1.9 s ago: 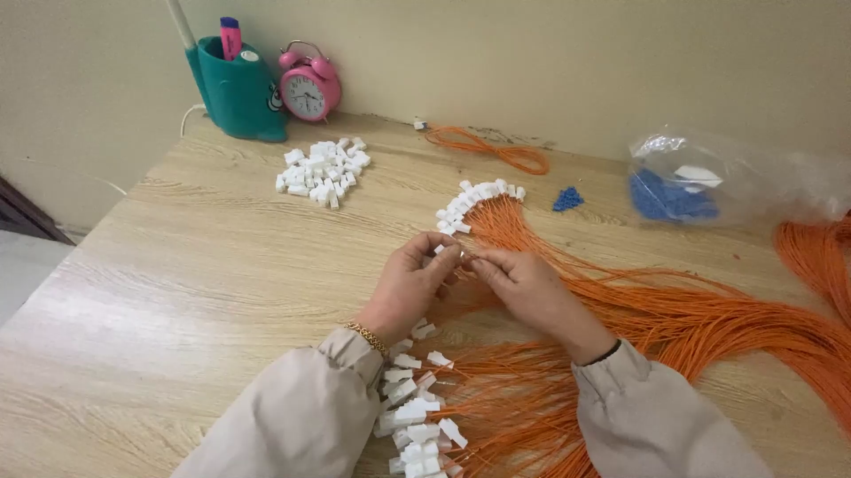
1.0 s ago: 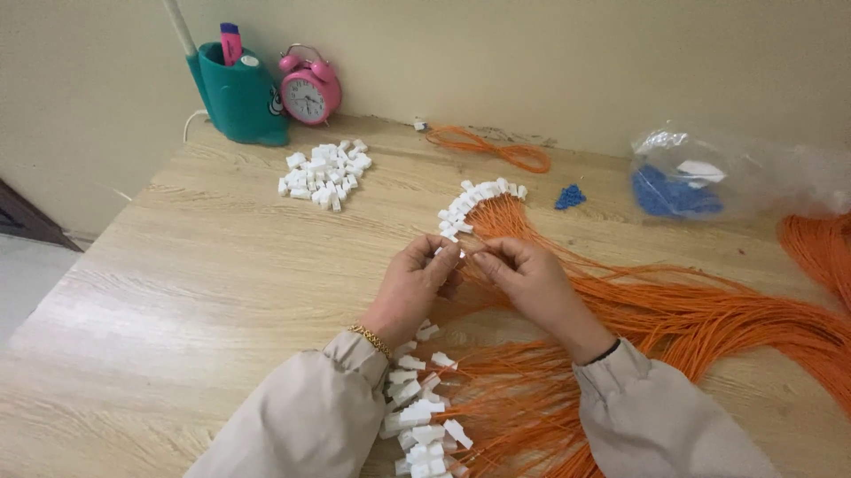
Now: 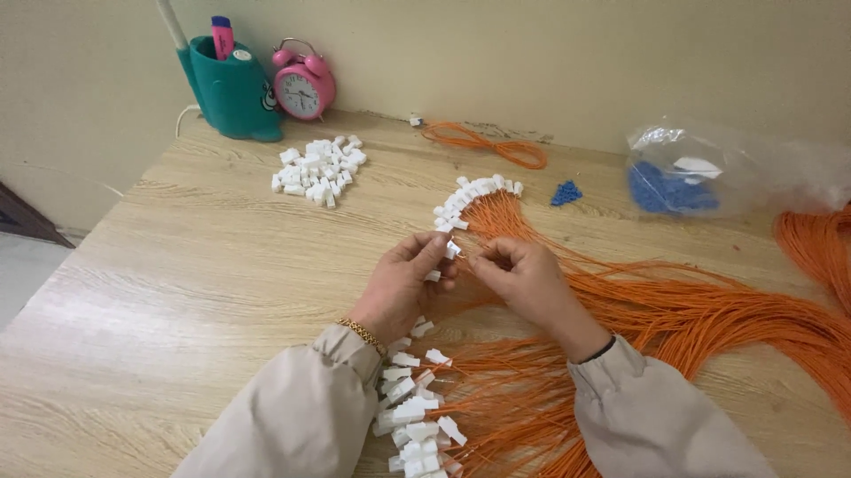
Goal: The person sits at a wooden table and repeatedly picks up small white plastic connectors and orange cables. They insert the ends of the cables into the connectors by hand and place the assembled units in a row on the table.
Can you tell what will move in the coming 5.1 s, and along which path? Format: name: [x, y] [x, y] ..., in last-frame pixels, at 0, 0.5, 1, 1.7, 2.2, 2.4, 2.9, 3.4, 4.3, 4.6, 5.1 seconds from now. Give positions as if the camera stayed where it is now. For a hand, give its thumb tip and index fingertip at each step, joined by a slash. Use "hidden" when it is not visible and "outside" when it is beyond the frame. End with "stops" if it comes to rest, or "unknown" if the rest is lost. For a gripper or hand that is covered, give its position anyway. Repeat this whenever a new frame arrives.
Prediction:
white plastic connector: [452, 250] [452, 250] [455, 255] [455, 223] hidden hidden hidden hidden hidden hidden hidden
white plastic connector: hidden hidden hidden [427, 248] [434, 240] [440, 244] [447, 242] [446, 246] [452, 251] [455, 253] [457, 256]
right hand: [475, 266]/[472, 269] [473, 264]/[469, 265] [468, 263]/[473, 270] [498, 227]/[487, 221] [471, 250]/[468, 258] [470, 255]/[467, 262] [473, 251]/[470, 254] [477, 258]/[478, 262] [471, 257]/[470, 261] [471, 255]/[472, 262] [467, 258]/[471, 268]

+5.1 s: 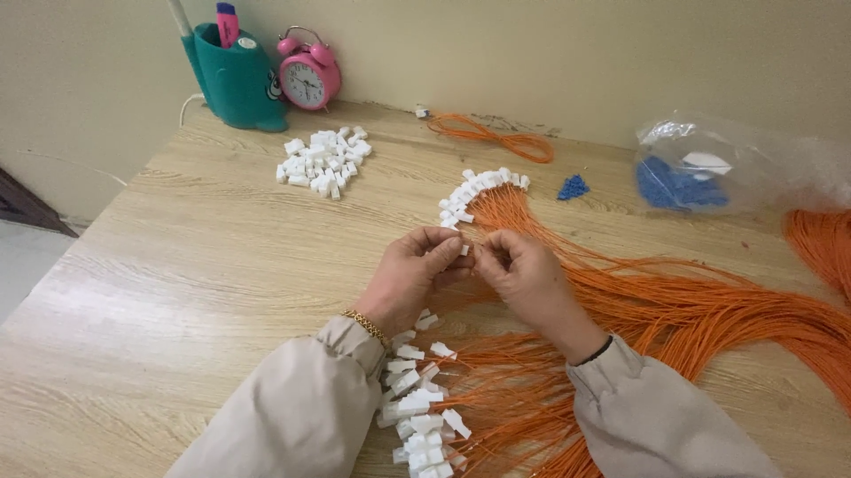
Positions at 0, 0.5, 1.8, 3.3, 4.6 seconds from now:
white plastic connector: [463, 250] [465, 219] hidden hidden hidden
white plastic connector: hidden [440, 249] [458, 241] [466, 248] [445, 253]
left hand: [460, 239]/[460, 238] [439, 234]/[434, 213] [450, 235]/[454, 227] [462, 241]/[460, 224] [425, 264]/[435, 252]
right hand: [474, 251]/[477, 262] [494, 225]/[492, 218] [483, 246]/[475, 246] [484, 255]/[481, 262] [473, 281]/[481, 287]

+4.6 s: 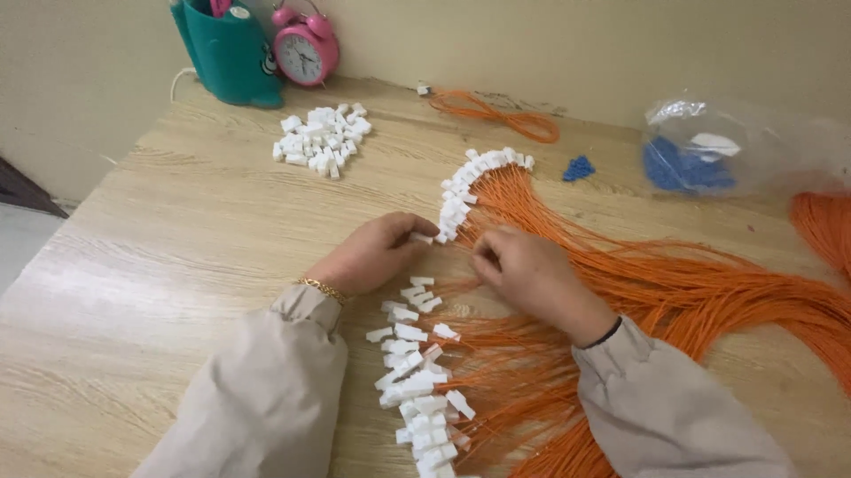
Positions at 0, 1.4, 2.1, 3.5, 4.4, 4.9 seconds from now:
white plastic connector: [422, 238] [418, 234] [419, 234] [429, 232] [447, 229] [451, 231]
small bunch of orange cables: hidden [663, 381] [623, 381] [582, 303] [574, 249] [577, 250]
left hand: [424, 246]/[434, 235] [417, 244]/[425, 229] [419, 241]/[427, 228] [423, 231]/[433, 227] [454, 225]/[456, 219] [454, 228]/[456, 221]
right hand: [473, 264]/[481, 270] [665, 388]/[646, 377] [588, 398]/[574, 381] [544, 319]/[541, 329] [467, 229]/[462, 230] [471, 222]/[467, 224]

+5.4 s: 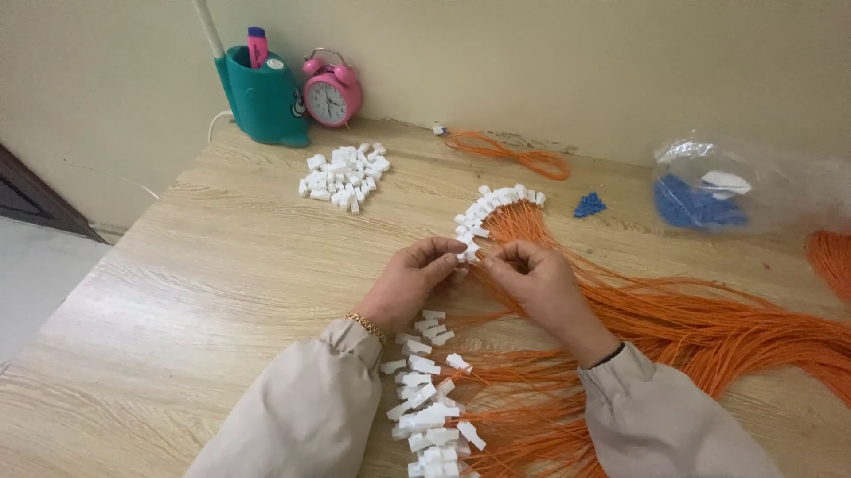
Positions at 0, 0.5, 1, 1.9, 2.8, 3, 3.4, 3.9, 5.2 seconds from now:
white plastic connector: [463, 258] [457, 261] [463, 263] [464, 271] [448, 276] hidden hidden hidden hidden
white plastic connector: [433, 315] [433, 315] [433, 315] [433, 315] [433, 315] [438, 302] [458, 270] stops
left hand: [456, 261]/[465, 250] [455, 270]/[466, 254] [457, 265]/[465, 247] [464, 272]/[468, 251] [439, 258]/[436, 240] [447, 262]/[452, 266] [456, 268]/[458, 260] [457, 253]/[460, 261] [463, 258]/[465, 265]
right hand: [489, 266]/[488, 266] [492, 266]/[491, 275] [488, 269]/[489, 277] [483, 275]/[482, 279] [479, 323]/[485, 320] [482, 310]/[487, 312] [496, 271]/[489, 276] [487, 276]/[484, 280] [480, 278]/[477, 279]

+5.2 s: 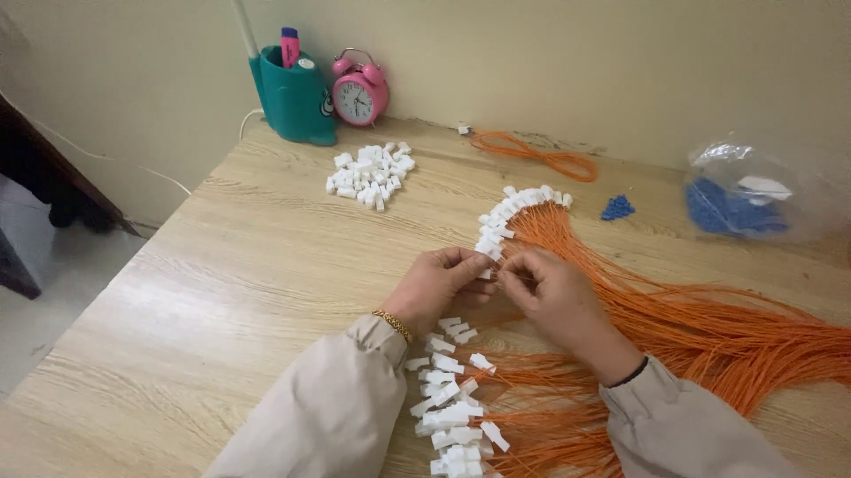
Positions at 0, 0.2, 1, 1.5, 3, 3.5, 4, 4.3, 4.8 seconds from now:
white plastic connectors with orange leads: [457, 329] [457, 329] [457, 329] [469, 284] [471, 270] [475, 258] [481, 261] stops
small bunch of orange cables: hidden hidden hidden hidden [659, 454] [676, 332] [610, 284] stops
left hand: [487, 258]/[488, 265] [488, 258]/[489, 266] [477, 252]/[478, 252] [485, 245]/[492, 250] [477, 284]/[483, 270] [481, 277]/[485, 259] [474, 258]/[486, 247] [479, 261]/[485, 256] [475, 263]/[482, 260]
right hand: [504, 278]/[501, 279] [502, 276]/[499, 280] [494, 338]/[495, 323] [503, 295]/[511, 295] [636, 461]/[638, 453] [667, 335]/[660, 319] [506, 263]/[500, 272] [507, 266]/[499, 272] [507, 273]/[506, 269]

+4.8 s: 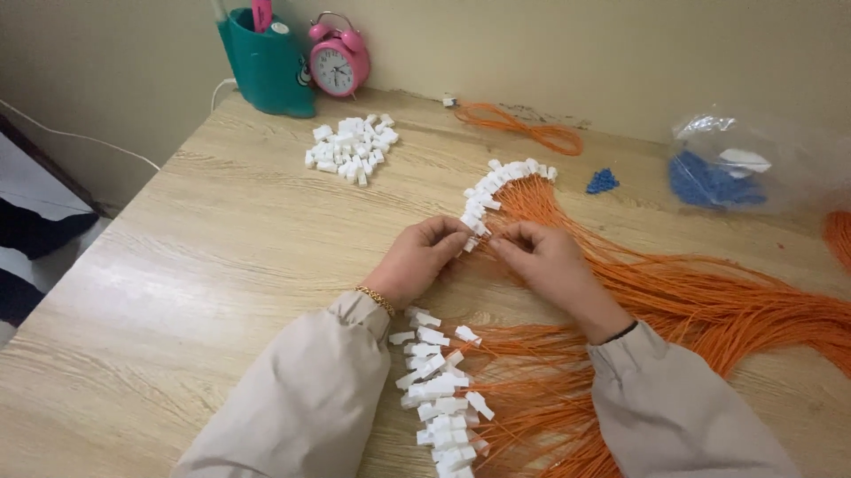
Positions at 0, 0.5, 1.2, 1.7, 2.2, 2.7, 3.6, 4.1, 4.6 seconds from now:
white plastic connectors with orange leads: [469, 243] [464, 243] [463, 240] [465, 239] [467, 238] [468, 240] [476, 239] [480, 241] [474, 226]
left hand: [462, 238]/[469, 235] [460, 232]/[467, 230] [457, 229]/[463, 227] [461, 227]/[464, 227] [463, 229]/[466, 227] [465, 226]/[467, 233] [469, 233]/[474, 239] [479, 235]/[475, 232] [491, 230]/[491, 213]
right hand: [495, 248]/[494, 244] [498, 248]/[497, 242] [496, 249]/[500, 243] [496, 248]/[498, 241] [500, 246]/[498, 240] [499, 243]/[504, 253] [488, 243]/[482, 225] [496, 233]/[490, 237] [493, 234]/[483, 229]

